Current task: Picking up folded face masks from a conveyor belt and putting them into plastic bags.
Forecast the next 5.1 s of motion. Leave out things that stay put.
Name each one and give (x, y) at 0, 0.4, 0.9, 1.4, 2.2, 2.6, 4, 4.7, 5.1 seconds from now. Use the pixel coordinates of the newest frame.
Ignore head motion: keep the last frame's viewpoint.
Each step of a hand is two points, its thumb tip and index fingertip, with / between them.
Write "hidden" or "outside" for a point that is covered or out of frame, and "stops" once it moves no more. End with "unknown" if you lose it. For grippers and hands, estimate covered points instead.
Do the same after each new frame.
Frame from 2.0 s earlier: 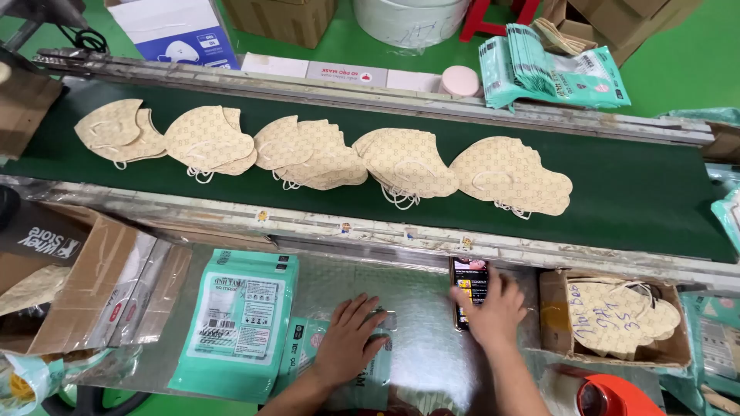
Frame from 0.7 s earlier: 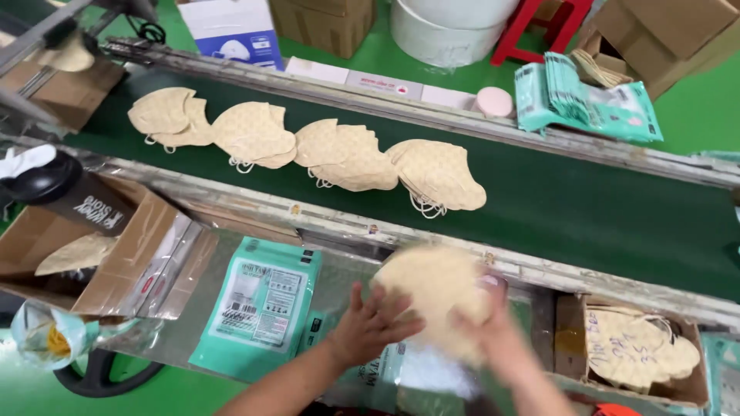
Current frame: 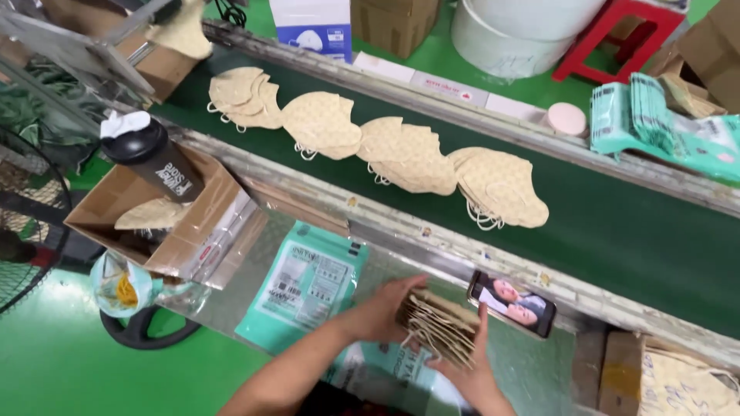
stack of beige masks: (439, 326) (457, 349) (459, 333) (477, 332) (445, 344) hidden outside stops
stack of beige masks: (498, 187) (498, 187) (498, 187) (498, 187) (498, 187) (498, 187) (648, 328) (511, 349) (467, 355)
teal plastic bag: (304, 285) (304, 285) (318, 273) (405, 299) (402, 336) (427, 352) outside stops
left hand: (418, 350)/(426, 273) (365, 279)/(379, 259) (341, 269)/(345, 264) (431, 331)/(441, 312) (435, 307)/(432, 305) (457, 345)/(464, 337) (583, 324)/(603, 321) (424, 325)/(433, 311) (336, 252)/(325, 243)
right hand: (428, 361)/(483, 306) (470, 331)/(443, 321) (459, 317)/(444, 299) (443, 341)/(445, 325) (429, 367)/(426, 350) (433, 373)/(431, 359) (604, 399)/(696, 415) unknown

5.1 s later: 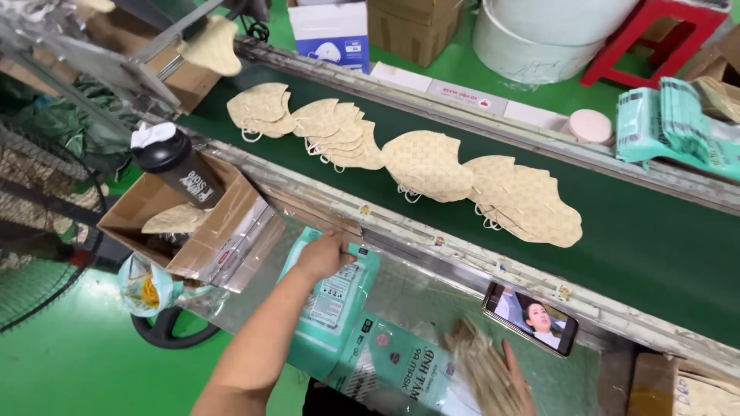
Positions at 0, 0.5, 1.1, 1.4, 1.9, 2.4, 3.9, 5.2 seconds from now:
stack of beige masks: (486, 370) (484, 373) (493, 359) (487, 349) (485, 366) (485, 361) (562, 342) hidden
stack of beige masks: (523, 200) (523, 200) (523, 200) (523, 200) (523, 200) (523, 200) (523, 200) (511, 385)
teal plastic bag: (328, 296) (326, 277) (429, 359) (419, 328) (413, 319) (447, 369) (591, 348) outside
left hand: (353, 261)/(341, 252) (355, 252)/(350, 248) (439, 362)/(459, 340) (456, 350)/(453, 281) (445, 332)/(459, 288) (447, 323)/(444, 318) (532, 299)/(529, 273) (472, 380)/(498, 356)
right hand: (479, 414)/(493, 385) (475, 377)/(488, 353) (451, 352)/(461, 325) (453, 350)/(466, 320) (462, 370)/(472, 345) (457, 366)/(460, 343) (611, 388)/(591, 396) (484, 410)/(536, 375)

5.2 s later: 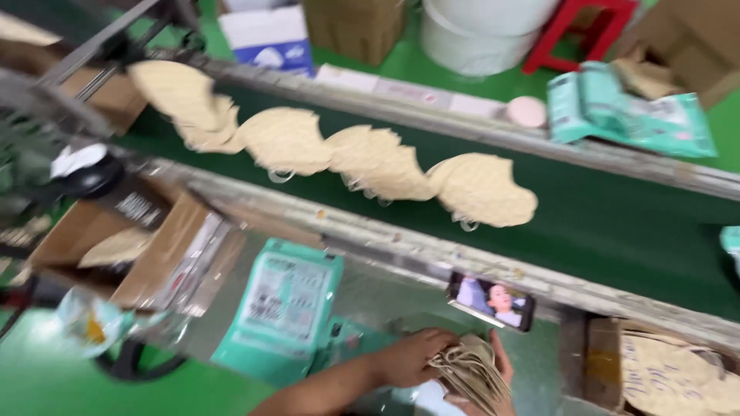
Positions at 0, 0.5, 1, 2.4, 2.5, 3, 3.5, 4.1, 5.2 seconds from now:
stack of beige masks: (468, 370) hidden hidden (433, 338) (412, 355) (393, 373) (569, 302) outside hidden
stack of beige masks: (482, 190) (482, 190) (482, 190) (482, 190) (482, 190) (482, 190) (477, 188) (472, 338) (441, 335)
teal plastic bag: (281, 310) (289, 304) (334, 301) (366, 348) (369, 356) (396, 366) (577, 305) (739, 263) hidden
teal plastic bag: hidden hidden (272, 307) (272, 307) (272, 307) (272, 307) (272, 307) (272, 307) (346, 300)
left hand: (436, 370)/(458, 343) (307, 267)/(299, 260) (358, 305)/(363, 302) (410, 308)/(407, 308) (416, 320)/(413, 319) (431, 341)/(425, 331) (476, 241)/(477, 215) (445, 367)/(450, 294) (372, 334)/(381, 323)

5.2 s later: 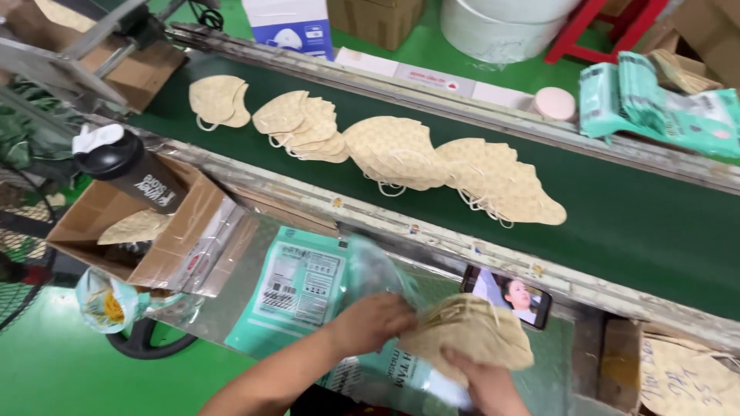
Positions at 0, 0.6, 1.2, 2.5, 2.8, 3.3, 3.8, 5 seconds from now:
stack of beige masks: (468, 335) (465, 341) (417, 373) (738, 261) stops
stack of beige masks: (501, 181) (501, 181) (501, 181) (485, 340) (468, 364) (468, 360) (497, 348) (436, 373)
teal plastic bag: (376, 295) (414, 346) (424, 366) outside stops
teal plastic bag: (289, 291) (289, 291) (289, 291) (289, 291) (289, 291) (314, 291) (441, 322) (445, 363)
left hand: (396, 329)/(406, 318) (429, 312)/(426, 310) (454, 347)/(456, 334) (446, 375)/(458, 301) (435, 361)/(453, 337) (328, 251)/(319, 245) (411, 355)/(424, 351) (456, 349)/(452, 342)
right hand: (455, 358)/(467, 324) (460, 366)/(455, 349) (456, 356)/(457, 327) (463, 380)/(490, 333) (461, 357)/(460, 327) (480, 346)/(460, 333) (460, 358)/(466, 338) (457, 358)/(456, 350)

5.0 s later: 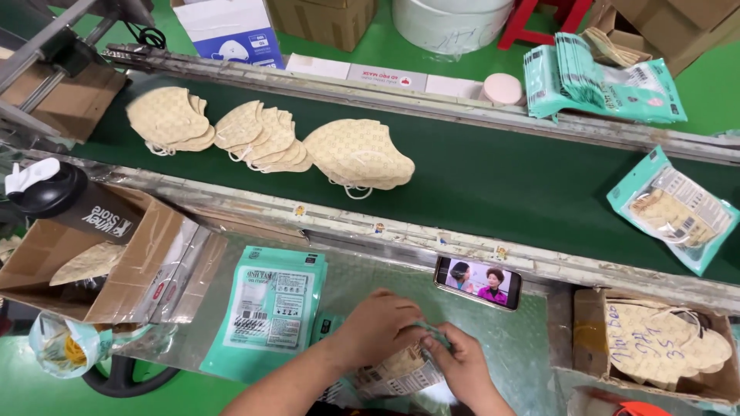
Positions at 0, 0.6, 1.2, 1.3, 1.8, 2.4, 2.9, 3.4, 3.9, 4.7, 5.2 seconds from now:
stack of beige masks: (393, 370) (642, 249) (664, 217) (664, 217) (664, 217) (664, 217) (664, 217) (664, 217) (664, 217) (664, 217) hidden
stack of beige masks: (358, 154) (456, 171) (430, 326) (423, 326) (446, 338) (439, 313) (431, 328) (371, 355) (383, 372) (593, 199) (593, 199)
stack of beige masks: (261, 136) (261, 136) (261, 136) (261, 136) (261, 136) (261, 136) (261, 136) (261, 136) (261, 136) (403, 209) (410, 339)
teal plastic bag: (395, 362) (639, 244) (627, 214) (627, 214) (627, 214) (627, 214) (627, 214) (627, 214) (627, 214) (627, 214) hidden
teal plastic bag: (266, 312) (266, 312) (266, 312) (266, 312) (266, 312) (348, 286) (369, 363) (371, 343) (380, 365) (597, 193) (597, 193)
left hand: (422, 336)/(418, 329) (458, 207)/(458, 174) (417, 350)/(417, 292) (409, 348)/(406, 289) (335, 314)/(340, 283) (364, 328)/(376, 319) (384, 312)/(381, 287) (389, 308)/(382, 306) (407, 342)/(400, 335) (392, 235)/(401, 222) (395, 354)/(398, 291)
right hand: (429, 342)/(426, 334) (526, 332)/(515, 315) (436, 355)/(464, 310) (416, 358)/(442, 310) (428, 344)/(432, 308) (423, 333)/(428, 311) (423, 348)/(421, 323) (409, 361)/(405, 331) (416, 342)/(413, 335) (463, 323)/(491, 295) (424, 332)/(434, 297)

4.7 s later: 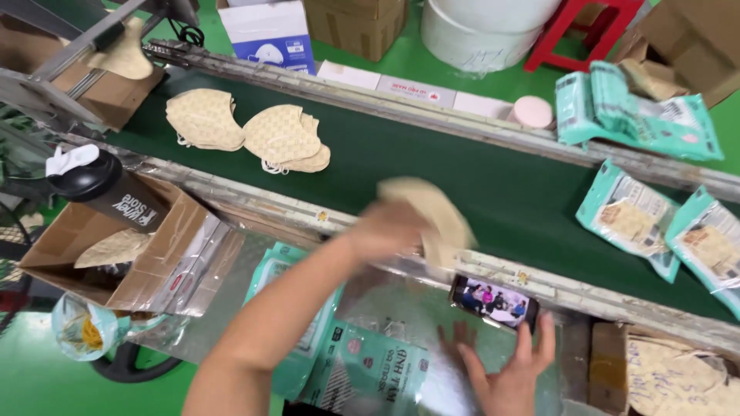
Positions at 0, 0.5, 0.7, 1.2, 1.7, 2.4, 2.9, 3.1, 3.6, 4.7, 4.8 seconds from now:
stack of beige masks: (430, 220) (425, 348) (461, 348) (443, 342) (455, 347) (437, 350) (391, 365) (391, 346) (393, 364) (642, 214) (642, 214)
stack of beige masks: (286, 139) (286, 139) (286, 139) (286, 139) (286, 139) (286, 139) (286, 139) (286, 139) (286, 139) (449, 338) (419, 332)
teal plastic bag: (283, 312) (283, 312) (278, 304) (328, 283) (375, 292) (374, 344) (389, 350) (405, 339) (399, 354) (647, 208) (647, 208)
left hand: (413, 244)/(423, 232) (405, 363)/(414, 300) (349, 284)/(347, 275) (362, 298)/(369, 292) (388, 331)/(398, 324) (411, 318)/(407, 311) (414, 333)/(419, 329) (413, 324)/(406, 313) (416, 343)/(412, 331) (410, 355)/(431, 305) (393, 357)/(393, 284)
right hand: (477, 339)/(509, 314) (435, 345)/(448, 311) (439, 344)/(442, 316) (435, 344)/(437, 318) (443, 360)/(455, 320) (423, 365)/(425, 334) (412, 370)/(407, 356) (421, 358)/(424, 339) (427, 351)/(423, 340) (442, 338)/(458, 307) (422, 349)/(440, 312)

